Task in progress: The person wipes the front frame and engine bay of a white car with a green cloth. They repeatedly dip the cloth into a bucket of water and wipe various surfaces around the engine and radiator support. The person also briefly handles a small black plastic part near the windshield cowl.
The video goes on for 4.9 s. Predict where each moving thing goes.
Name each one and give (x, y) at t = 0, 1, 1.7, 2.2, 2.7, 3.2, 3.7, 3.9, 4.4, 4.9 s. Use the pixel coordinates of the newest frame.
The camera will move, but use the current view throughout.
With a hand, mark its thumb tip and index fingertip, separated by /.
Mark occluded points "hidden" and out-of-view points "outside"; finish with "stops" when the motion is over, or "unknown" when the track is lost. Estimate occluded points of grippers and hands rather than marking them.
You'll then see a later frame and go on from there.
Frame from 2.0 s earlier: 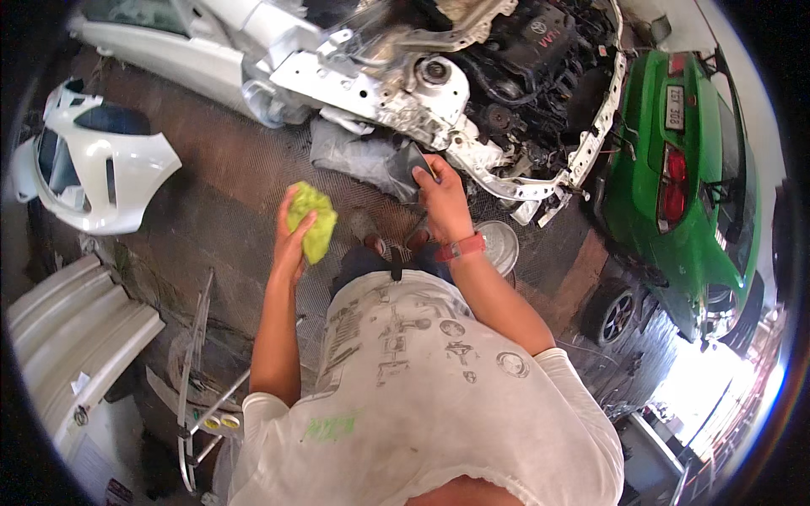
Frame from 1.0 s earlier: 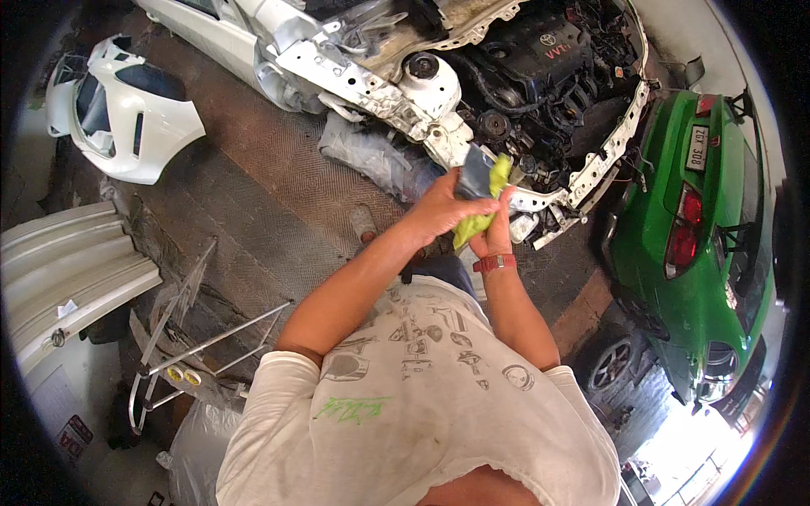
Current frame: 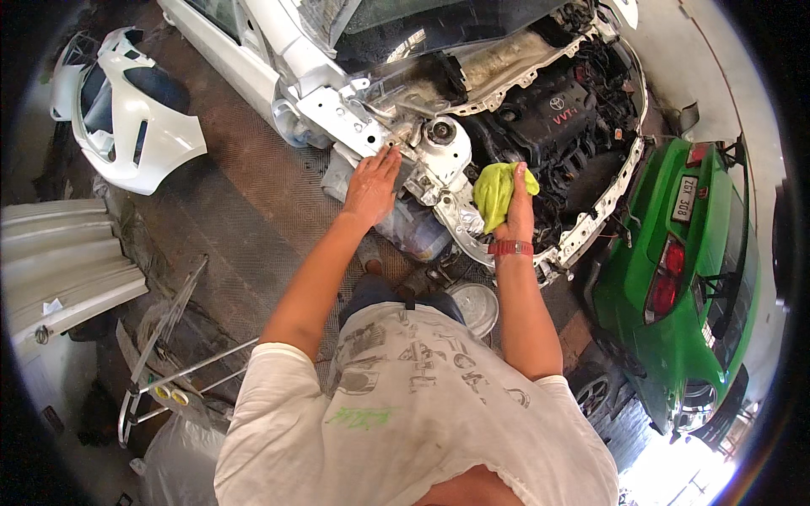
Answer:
green cloth: (499, 192) (469, 226) stops
dark sandpaper piece: (400, 171) hidden hidden hidden hidden (368, 166) (391, 153) (384, 154) (383, 158) (380, 184)
left hand: (386, 189)/(401, 158) (362, 166)/(384, 140) (356, 159)/(373, 131) (377, 162)/(393, 140) (361, 171)/(380, 151) (366, 157)/(373, 145) (403, 162)/(385, 142) (398, 166)/(379, 144) (398, 168)/(376, 149) (401, 177)/(374, 180)
right hand: (520, 164)/(507, 166) (449, 233)/(481, 219) (445, 229)/(475, 215) stops

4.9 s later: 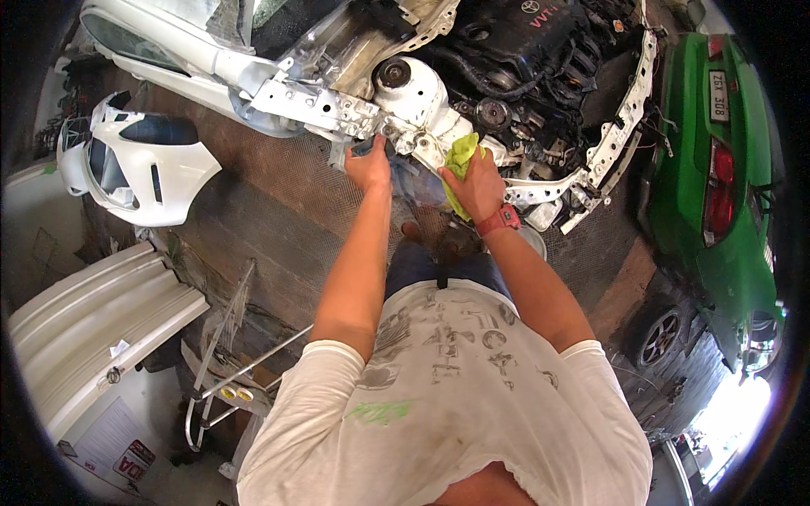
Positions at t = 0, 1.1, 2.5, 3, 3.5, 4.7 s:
green cloth: (459, 164) (428, 155) (432, 107) (384, 107) (374, 114) (377, 101)
dark sandpaper piece: (363, 147) hidden (455, 132) (431, 133) (461, 115) (427, 123)
gray metal hood hinge: hidden hidden hidden (373, 76) (394, 90) (366, 69)
left hand: (380, 134)/(359, 145) (413, 163)/(403, 139) (421, 130)/(421, 93) (369, 125)/(368, 94) (379, 124)/(370, 90) (374, 119)/(363, 75)
right hand: (440, 170)/(475, 151) (422, 133)/(432, 123) (436, 130)/(439, 111) (423, 145)/(437, 131) (448, 125)/(455, 111) (425, 132)/(422, 127)

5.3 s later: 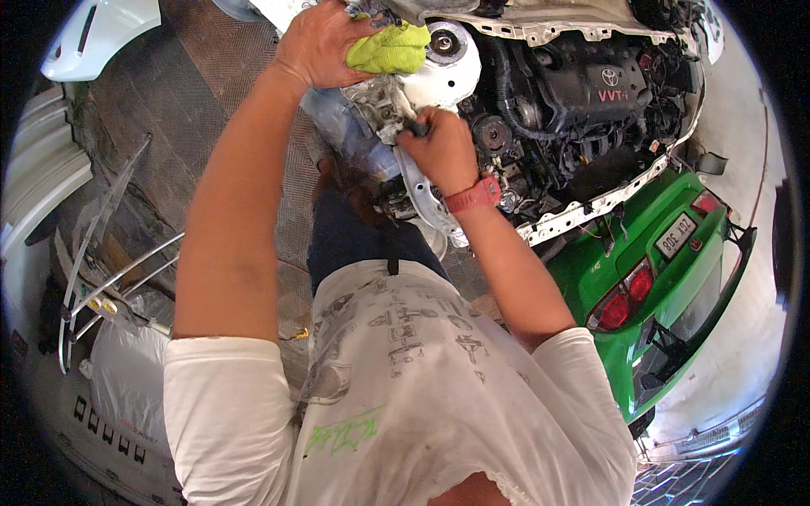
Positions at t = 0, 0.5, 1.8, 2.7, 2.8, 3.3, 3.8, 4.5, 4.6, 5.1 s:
green cloth: (389, 49) (388, 52) (385, 57) (382, 62) (380, 63) (382, 47) (379, 43) (382, 48) (386, 50) (394, 66)
dark sandpaper piece: (416, 126) (415, 135) (428, 129) (440, 135) (445, 146) (432, 112) (399, 94) (393, 106) (399, 99) (430, 110)
gray metal hood hinge: (411, 6) (419, 3) (417, 4) (402, 10) (400, 11) outside outside outside outside (411, 2)
left hand: (367, 66)/(399, 14) (377, 66)/(400, 15) (373, 66)/(401, 15) (360, 69)/(383, 17) (359, 69)/(383, 18) (367, 69)/(394, 15) (364, 67)/(395, 14) (361, 71)/(388, 19) (363, 72)/(395, 20) (378, 74)/(394, 42)
right hand: (402, 136)/(418, 133) (403, 136)/(418, 133) (444, 134)/(426, 120) (440, 143)/(433, 129) (448, 155)/(442, 143) (415, 105)/(428, 102) (382, 100)/(397, 91) (387, 112)/(390, 104) (390, 109)/(390, 102) (417, 109)/(434, 114)

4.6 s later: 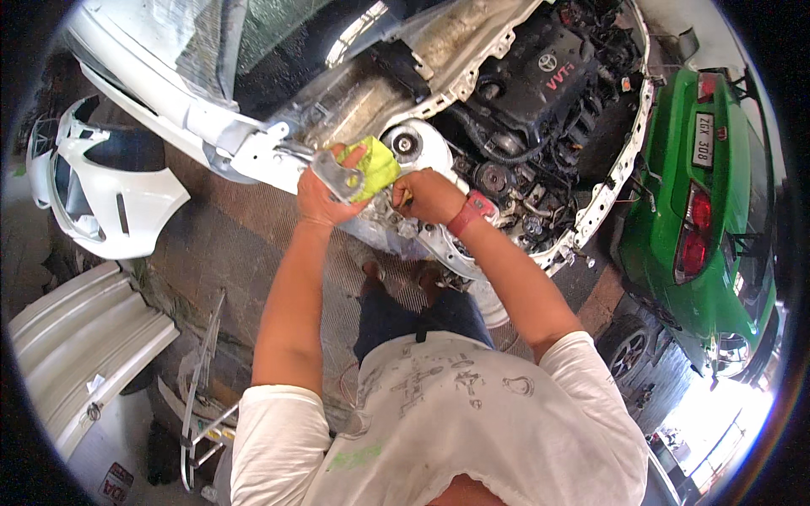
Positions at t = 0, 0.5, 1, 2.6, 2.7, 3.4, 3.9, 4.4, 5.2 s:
green cloth: (372, 168) (385, 178) (384, 184) (250, 203) (249, 203) (318, 223) (294, 256) (364, 320) (415, 264)
dark sandpaper piece: (404, 197) (432, 192) (400, 238) hidden hidden (298, 250) (320, 239) (313, 262) hidden
gray metal hood hinge: (335, 175) (347, 171) (348, 169) (348, 169) (348, 169) (348, 169) (348, 169) (348, 169) (384, 164)
left hand: (367, 192)/(363, 145) (378, 189)/(373, 161) (367, 194)/(376, 169) (251, 197)/(266, 192) (249, 197)/(264, 191) (302, 225)/(329, 216) (294, 214)/(336, 217) (289, 239)/(340, 218) (367, 231)/(399, 182)
right hand: (402, 208)/(399, 203) (422, 196)/(436, 193) (409, 248)/(405, 229) (335, 186)/(342, 155) (332, 187)/(338, 157) (305, 242)/(305, 244) (348, 248)/(339, 243) (395, 323)/(394, 260) (408, 270)/(424, 174)

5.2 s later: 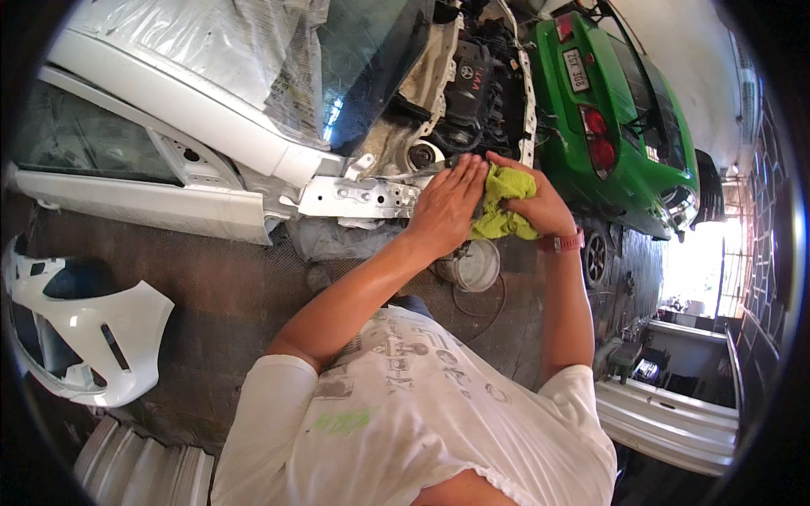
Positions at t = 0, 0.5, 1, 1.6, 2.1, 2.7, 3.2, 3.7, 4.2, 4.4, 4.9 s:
green cloth: (505, 202) (493, 198) (484, 202) (489, 202) (476, 211) (448, 248) (478, 141) (410, 181) (417, 170) (411, 171) (386, 167)
dark sandpaper piece: hidden hidden (440, 193) (414, 208) (392, 222) (485, 232) (476, 216) (439, 159) (422, 168) (417, 166) (428, 174)
gray metal hood hinge: (445, 164) (445, 166) (455, 163) (446, 162) (440, 167) hidden hidden (401, 156) (396, 182) (390, 179) (372, 199)
left hand: (457, 206)/(477, 165) (446, 215)/(462, 167) (422, 226)/(432, 174) (440, 201)/(462, 153) (391, 217)/(392, 198) (458, 243)/(437, 223) (474, 162)/(484, 130) (426, 179)/(404, 157) (418, 186)/(420, 154) (411, 184)/(414, 155) (392, 188)/(393, 164)
right hand: (503, 207)/(487, 157) (493, 204)/(482, 155) (486, 202)/(483, 153) (488, 209)/(484, 153) (479, 211)/(473, 172) (529, 213)/(490, 200) (494, 215)/(486, 194) (446, 167)/(438, 147) (430, 153)/(393, 180) (422, 150)/(394, 166) (424, 172)/(405, 190)

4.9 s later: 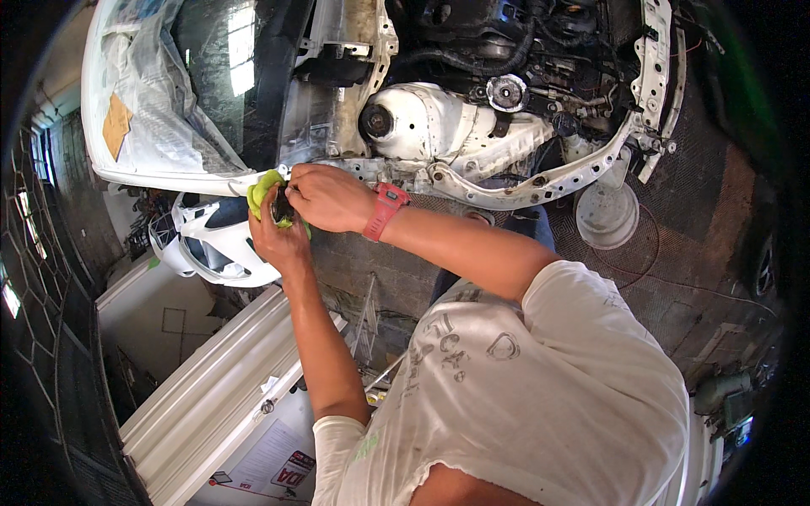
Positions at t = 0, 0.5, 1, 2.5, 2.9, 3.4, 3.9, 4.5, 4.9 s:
green cloth: (265, 195) (269, 191) (262, 190) (264, 202) (310, 226) (304, 196) (311, 151) (331, 151) (294, 203)
dark sandpaper piece: (283, 200) (288, 194) (276, 211) (305, 179) (399, 144) (403, 159) stops
gray metal hood hinge: (280, 211) (284, 206) (272, 215) (276, 200) (282, 196) (267, 210) (285, 193) (288, 189) (265, 201)
left hand: (294, 197)/(274, 187) (294, 201)/(276, 184) (287, 200)/(270, 186) (291, 196)/(264, 189) (299, 209)/(280, 209) (264, 227)/(249, 210) (268, 216)/(261, 203) stops
right hand: (291, 192)/(302, 198) (294, 180)/(307, 184) (282, 204)/(292, 206) (319, 169)/(320, 172) (385, 209)/(373, 166) (300, 206)/(296, 181) (287, 146)/(295, 133) (307, 148)/(320, 138) (277, 186)/(292, 181)

